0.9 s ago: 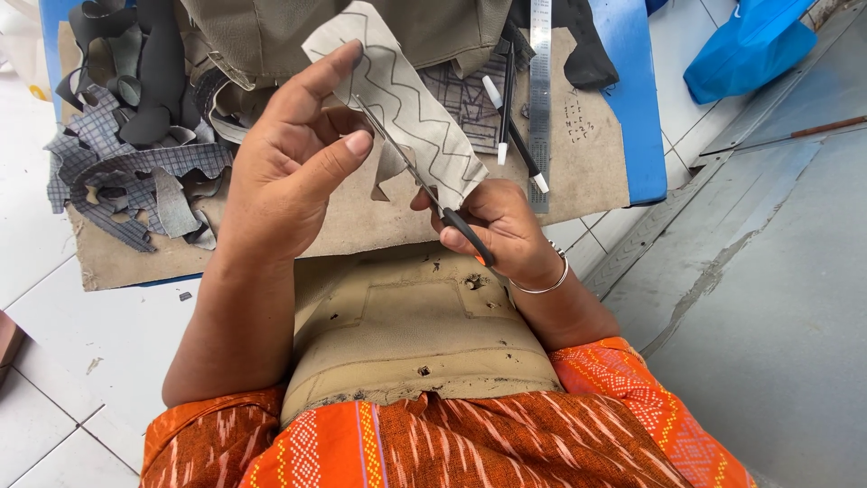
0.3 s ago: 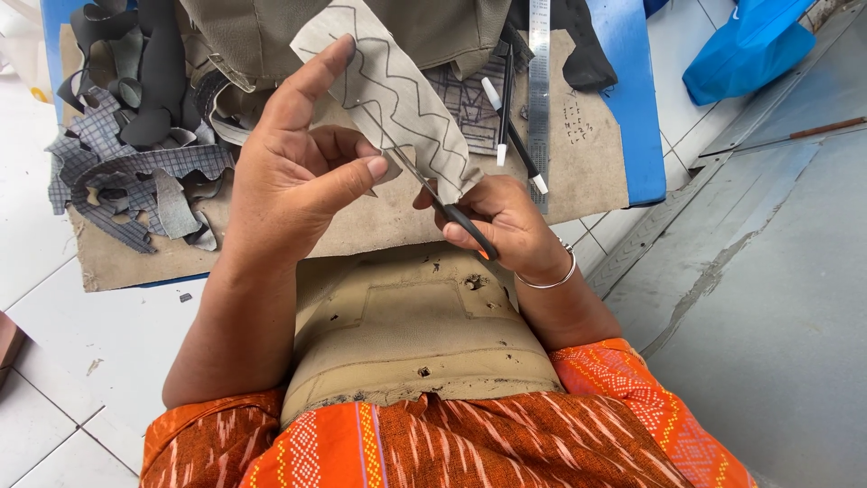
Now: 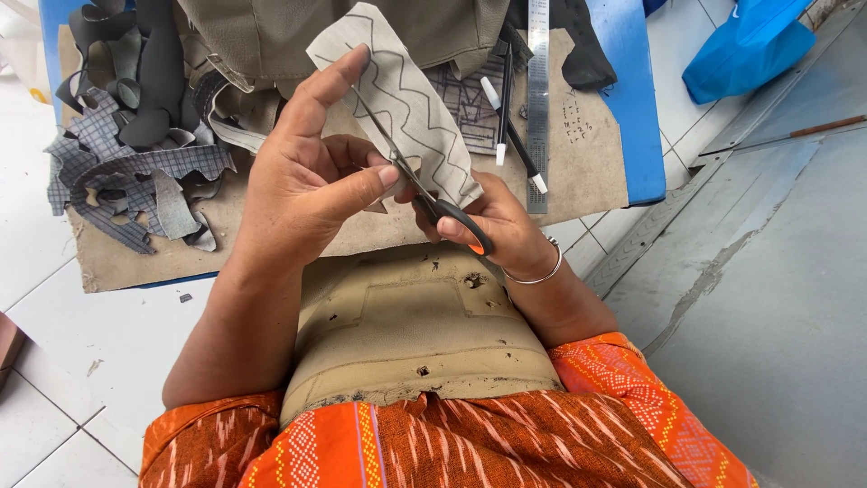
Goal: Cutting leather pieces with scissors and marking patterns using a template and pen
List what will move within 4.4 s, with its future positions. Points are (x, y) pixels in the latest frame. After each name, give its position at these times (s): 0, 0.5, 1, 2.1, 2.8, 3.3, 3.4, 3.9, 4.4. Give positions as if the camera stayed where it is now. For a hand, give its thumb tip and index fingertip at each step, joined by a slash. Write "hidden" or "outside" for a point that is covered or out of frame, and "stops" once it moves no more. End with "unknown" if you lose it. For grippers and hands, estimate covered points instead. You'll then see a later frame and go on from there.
black and orange scissors: (425, 194) (420, 209) (418, 217) (418, 196) (421, 207) (427, 192) (425, 192) (425, 192) (419, 188)
pale leather piece with zigzag markings: (400, 106) (403, 130) (410, 148) (407, 118) (401, 135) (383, 107) (386, 103) (393, 102) (391, 97)
left hand: (394, 171)/(358, 58) (387, 198)/(369, 76) (383, 207)/(377, 79) (398, 180)/(341, 55) (295, 116)/(342, 71) (365, 133)/(315, 49) (371, 132)/(318, 51) (382, 139)/(321, 52) (383, 133)/(316, 52)
right hand: (440, 221)/(409, 195) (436, 239)/(407, 222) (432, 252)/(426, 246) (429, 232)/(409, 212) (431, 244)/(414, 220) (437, 226)/(412, 199) (436, 223)/(409, 201) (435, 224)/(400, 200) (430, 217)/(396, 192)

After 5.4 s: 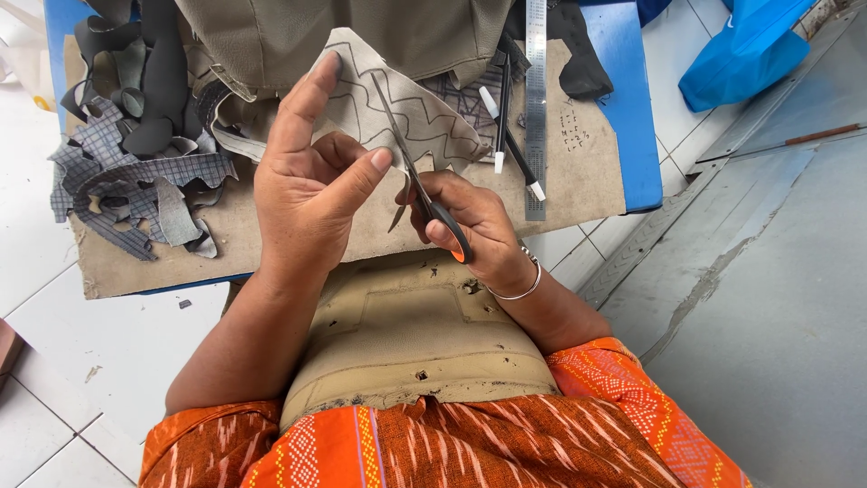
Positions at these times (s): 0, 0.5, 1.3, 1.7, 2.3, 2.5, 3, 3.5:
black and orange scissors: (421, 192) (422, 195) (418, 209) (416, 233) (414, 237) (412, 236) (409, 238) (422, 229)
pale leather piece with zigzag markings: (393, 106) (393, 113) (385, 139) (396, 173) (404, 191) (404, 190) (407, 193) (409, 167)
left hand: (388, 155)/(327, 65) (390, 164)/(337, 70) (377, 200)/(367, 86) (367, 237)/(402, 141) (365, 239)/(415, 152) (364, 239)/(411, 152) (374, 240)/(417, 155) (391, 231)/(404, 122)
right hand: (432, 226)/(402, 201) (433, 227)/(403, 205) (436, 246)/(410, 229) (435, 272)/(411, 248) (434, 273)/(408, 252) (433, 271)/(409, 248) (430, 272)/(403, 250) (439, 264)/(410, 242)

